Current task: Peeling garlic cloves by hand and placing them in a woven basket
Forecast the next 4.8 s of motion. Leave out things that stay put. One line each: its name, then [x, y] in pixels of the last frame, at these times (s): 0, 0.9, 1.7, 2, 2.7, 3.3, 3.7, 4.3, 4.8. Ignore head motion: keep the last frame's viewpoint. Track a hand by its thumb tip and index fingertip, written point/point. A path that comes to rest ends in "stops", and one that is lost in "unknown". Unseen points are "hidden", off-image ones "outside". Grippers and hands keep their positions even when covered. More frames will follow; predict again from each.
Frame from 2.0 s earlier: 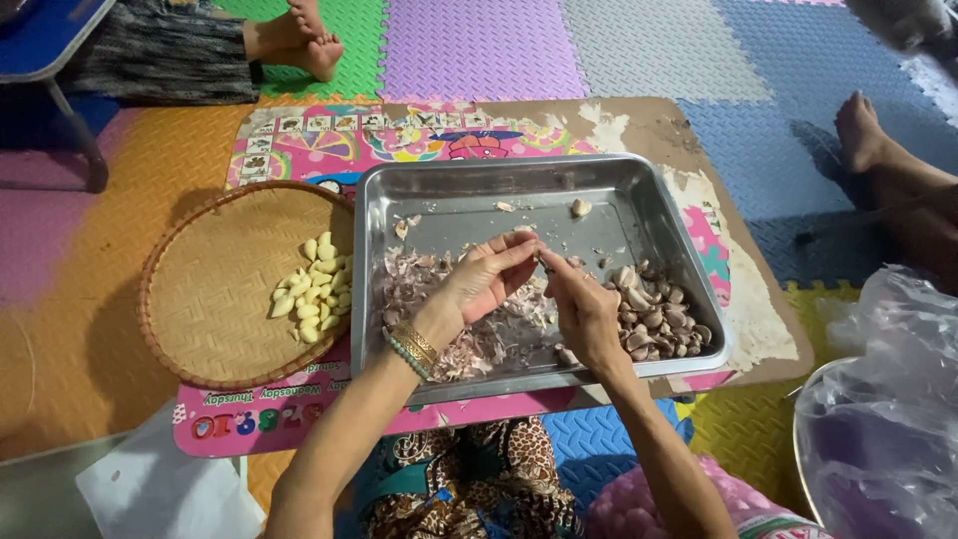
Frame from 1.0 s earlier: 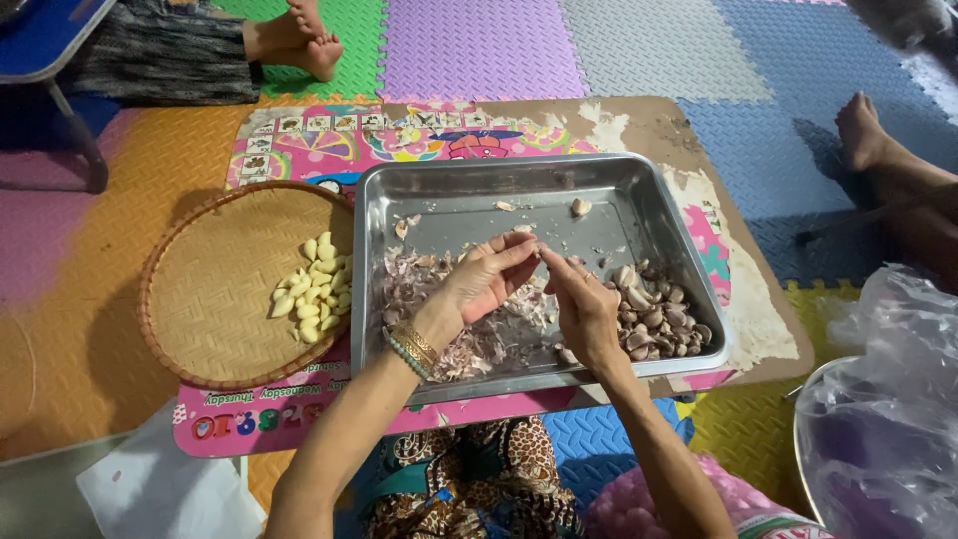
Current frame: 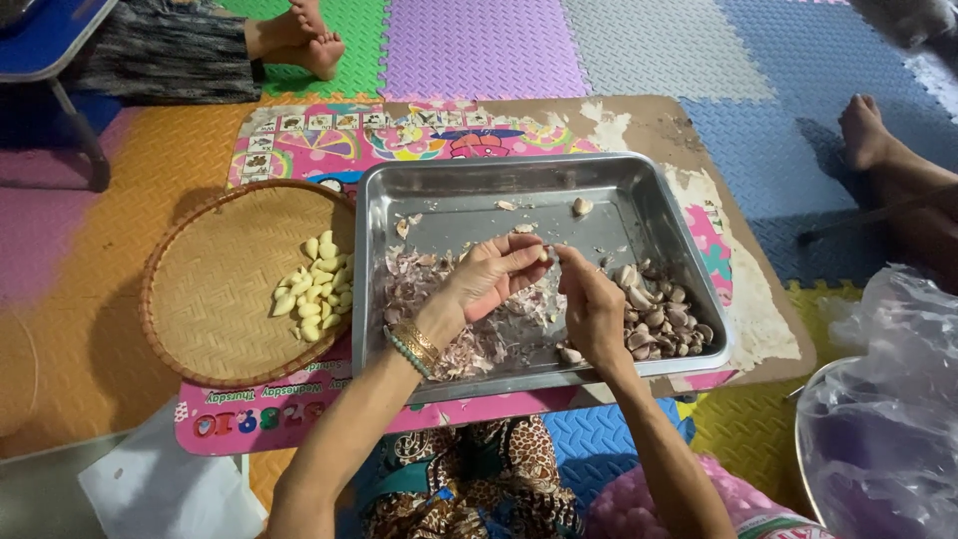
left hand: [538, 246]/[539, 238] [539, 251]/[541, 234] [546, 265]/[546, 243] [537, 258]/[540, 238] [532, 245]/[534, 233] [533, 246]/[535, 235] [538, 248]/[539, 238] [542, 254]/[543, 242] [545, 259]/[550, 243]
right hand: [571, 272]/[555, 244] [564, 275]/[549, 248] [574, 271]/[559, 246] [583, 268]/[574, 237] [559, 273]/[541, 245] [559, 273]/[539, 247] [568, 276]/[547, 248] [572, 277]/[556, 247] [583, 269]/[571, 240]

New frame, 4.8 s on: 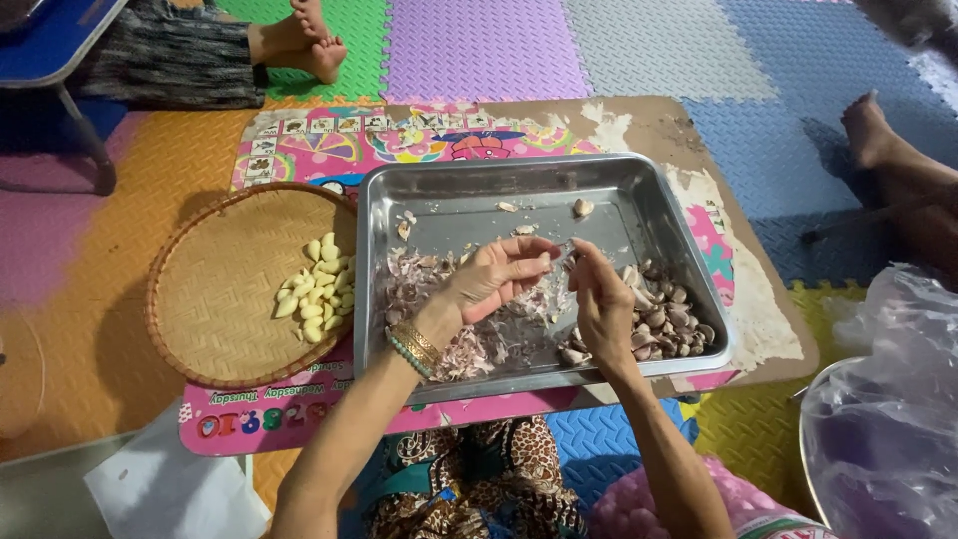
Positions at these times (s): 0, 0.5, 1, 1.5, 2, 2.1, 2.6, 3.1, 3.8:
small paring knife: [569, 256] [559, 266] [550, 268] [550, 265] [554, 265] [554, 266] [558, 261] stops
left hand: [546, 261]/[551, 244] [531, 250]/[531, 234] [537, 253]/[532, 236] [539, 253]/[533, 236] [541, 252]/[540, 235] stops
right hand: [584, 270]/[572, 241] [572, 273]/[571, 262] [560, 279]/[546, 254] [562, 279]/[547, 256] [564, 277]/[549, 259] [564, 276]/[549, 258] [571, 274]/[560, 245] [565, 280]/[550, 256] [568, 276]/[556, 252]

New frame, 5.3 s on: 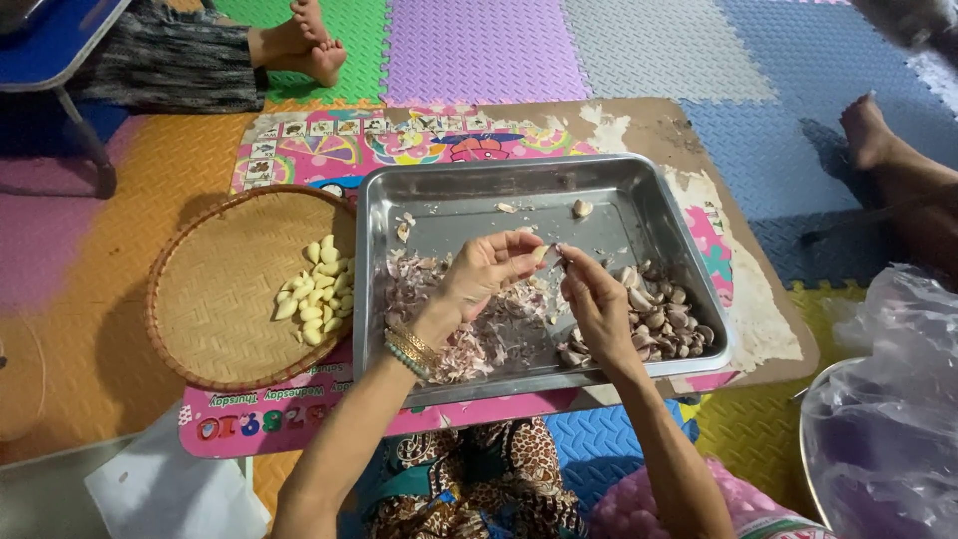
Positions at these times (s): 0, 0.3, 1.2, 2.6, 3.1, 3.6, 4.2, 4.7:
garlic clove: [540, 253] [540, 252] [315, 277] hidden hidden hidden hidden hidden
garlic clove: hidden hidden hidden hidden hidden [633, 254] [544, 246] [535, 234]
small paring knife: [560, 256] [569, 255] [646, 232] [614, 274] [591, 266] [662, 244] [589, 231] [564, 233]
left hand: [539, 259]/[538, 240] [542, 264]/[538, 240] [315, 291]/[317, 267] [518, 421]/[529, 430] unknown
right hand: [573, 272]/[559, 250] [584, 264]/[571, 243] [661, 242]/[651, 229] [621, 293]/[622, 290] [587, 283]/[588, 269] [641, 251]/[642, 233] [555, 244]/[563, 239] [537, 247]/[544, 227]

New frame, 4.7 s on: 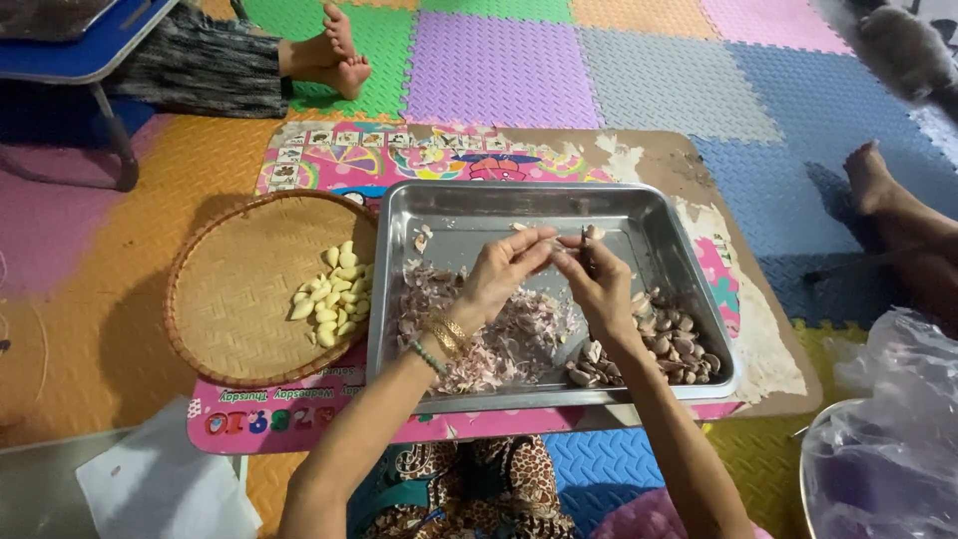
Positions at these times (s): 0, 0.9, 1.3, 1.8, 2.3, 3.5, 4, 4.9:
small paring knife: [584, 247] [564, 251] [564, 251] [565, 248] [569, 251] stops
right hand: [557, 258]/[564, 239] [571, 270]/[567, 236] [571, 270]/[566, 237] [570, 264]/[566, 237] [572, 259]/[570, 233] [569, 271]/[567, 245] [580, 268]/[577, 240] [572, 272]/[572, 242]

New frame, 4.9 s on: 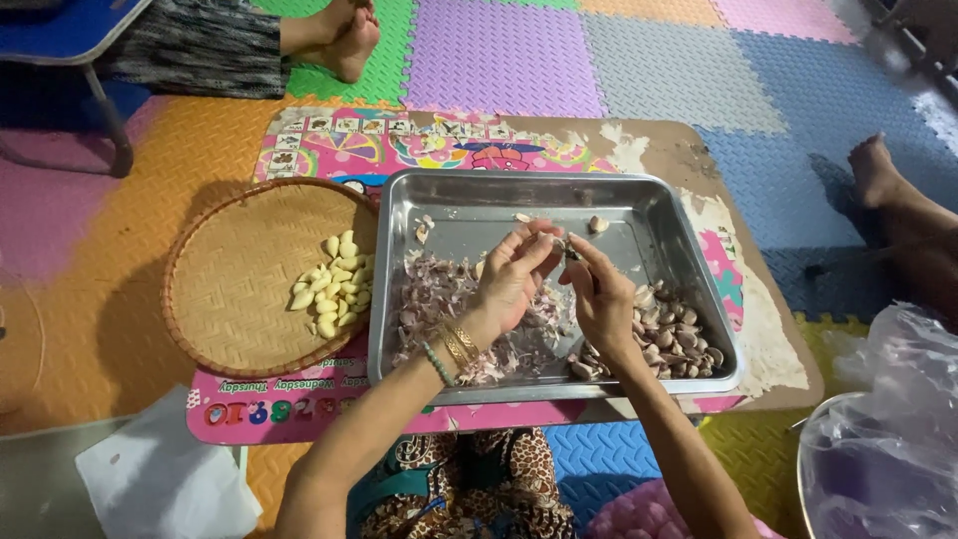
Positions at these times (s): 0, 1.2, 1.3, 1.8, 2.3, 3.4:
garlic clove: [552, 240] [543, 224] [543, 223] [541, 231] stops
left hand: [552, 236]/[547, 218] [550, 232]/[546, 209] [546, 227]/[546, 204] stops
right hand: [572, 266]/[572, 236] [575, 257]/[566, 237] [573, 257]/[564, 239] [577, 261]/[572, 244] [564, 274]/[556, 243] [567, 269]/[554, 243]

